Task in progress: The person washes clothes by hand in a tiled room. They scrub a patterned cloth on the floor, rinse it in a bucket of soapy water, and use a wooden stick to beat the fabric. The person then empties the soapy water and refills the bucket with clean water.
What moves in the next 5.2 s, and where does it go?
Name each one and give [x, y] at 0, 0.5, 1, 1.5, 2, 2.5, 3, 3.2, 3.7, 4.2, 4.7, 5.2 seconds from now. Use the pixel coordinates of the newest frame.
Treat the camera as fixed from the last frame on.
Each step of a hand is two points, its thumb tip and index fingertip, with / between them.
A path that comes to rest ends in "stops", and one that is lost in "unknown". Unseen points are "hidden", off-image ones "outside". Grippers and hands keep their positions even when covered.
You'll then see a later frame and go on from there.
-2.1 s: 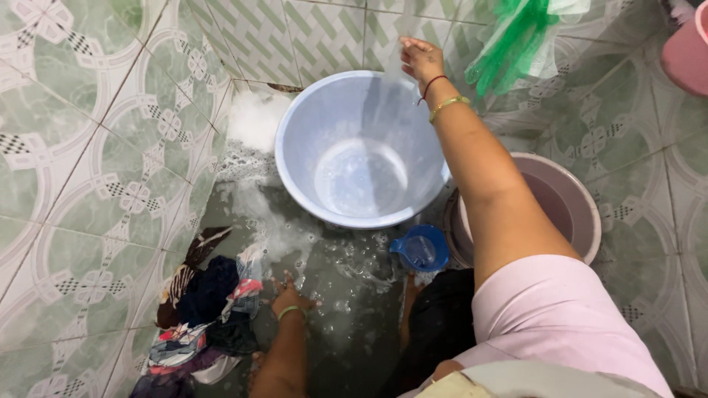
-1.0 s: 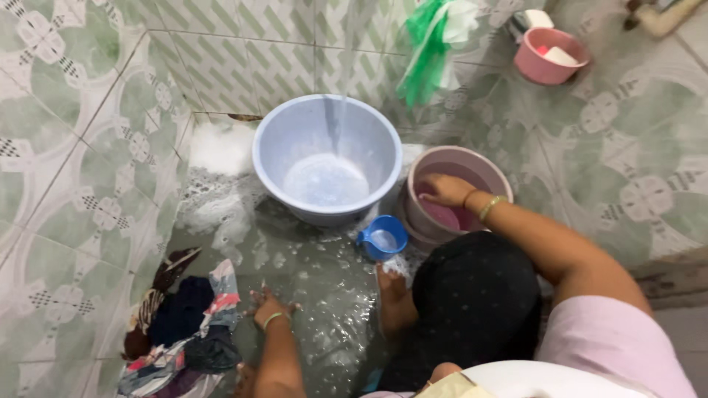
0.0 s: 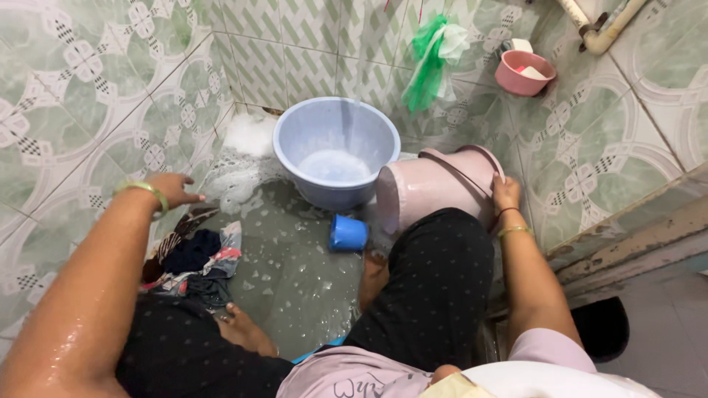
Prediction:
pink plastic bucket: [438, 190] [447, 182] [346, 131] [225, 136] [202, 149] [213, 149] [210, 163] [204, 164] [211, 152] [223, 148] [228, 147] [220, 151]
small blue plastic mug: [348, 233] [348, 233] [348, 233] [348, 233] [348, 233] [348, 233] [345, 242] [318, 209] [370, 74] [369, 92] stops
large light blue plastic basin: [336, 150] [336, 150] [336, 150] [336, 150] [356, 158] stops
left hand: [205, 200]/[192, 180] [257, 179]/[250, 158] [292, 139]/[277, 89] [244, 155]/[231, 149] [212, 149]/[193, 147] [221, 141]/[202, 145] [210, 147]/[196, 152] [206, 146]/[194, 151] [210, 143]/[199, 150] [215, 142]/[206, 147] stops
right hand: [493, 166]/[491, 177] [514, 180]/[509, 186] [387, 115]/[396, 102] [307, 148]/[307, 121] [373, 199]/[368, 196] [328, 236]/[321, 233] [344, 248]/[343, 244] [330, 206]/[328, 200] [366, 99]/[370, 92] [368, 118]/[374, 113] stops

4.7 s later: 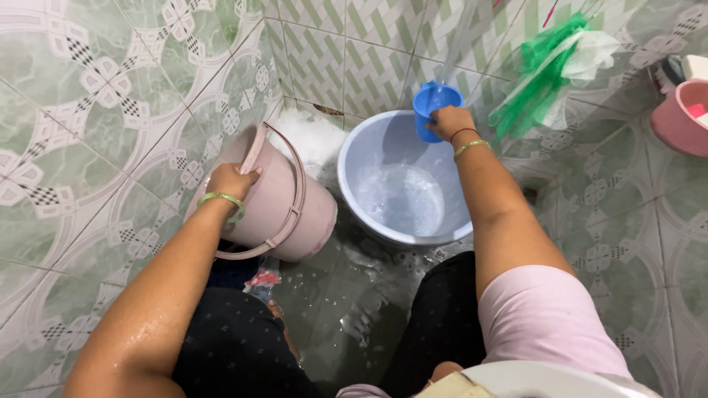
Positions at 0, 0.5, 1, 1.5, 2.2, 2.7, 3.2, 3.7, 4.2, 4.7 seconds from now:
pink plastic bucket: [268, 197] [259, 200] [261, 203] [263, 203] [263, 198] [261, 202] [242, 189] [231, 167] [238, 180] [274, 178]
small blue plastic mug: [437, 111] [438, 113] [437, 110] [428, 121] [333, 160] [327, 159] [366, 170] [321, 108] [418, 94] [446, 102]
left hand: [260, 171]/[252, 173] [257, 173]/[248, 175] [256, 176]/[247, 179] [254, 174]/[245, 177] [242, 166]/[237, 177] [248, 168]/[243, 178] [177, 163]/[176, 177] [144, 161]/[157, 169] [165, 165]/[171, 176] [216, 149]/[220, 164]
right hand: [428, 128]/[436, 122] [429, 128]/[435, 123] [430, 126]/[435, 121] [419, 131]/[429, 125] [334, 169]/[342, 155] [330, 185]/[329, 172] [368, 134]/[375, 134] [337, 82]/[308, 84] [424, 83]/[423, 85] [445, 89]/[447, 91]

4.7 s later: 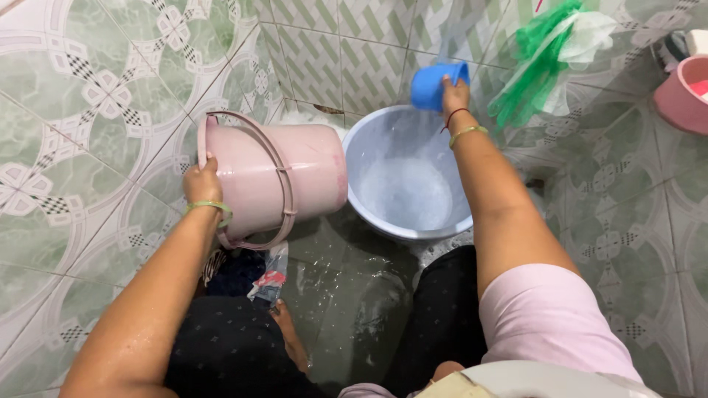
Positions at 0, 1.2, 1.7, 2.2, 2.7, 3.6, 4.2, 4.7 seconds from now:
pink plastic bucket: [272, 177] [264, 183] [263, 185] [262, 186] [268, 199] [273, 231] [276, 238] [276, 167]
small blue plastic mug: [439, 86] [437, 103] [437, 99] [438, 96] [390, 120] [291, 210] [317, 133] [416, 80]
left hand: [211, 154]/[217, 168] [210, 156]/[215, 173] [210, 157]/[213, 172] [210, 157]/[214, 172] [232, 165]/[231, 174] [275, 217]/[275, 211] [260, 198]/[257, 194] [180, 151]/[190, 164]
right hand: [443, 70]/[444, 72] [426, 109]/[432, 106] [426, 108]/[433, 105] [426, 105]/[434, 104] [379, 127]/[392, 116] [272, 168]/[288, 181] [335, 95]/[332, 103] [407, 101]/[413, 94]

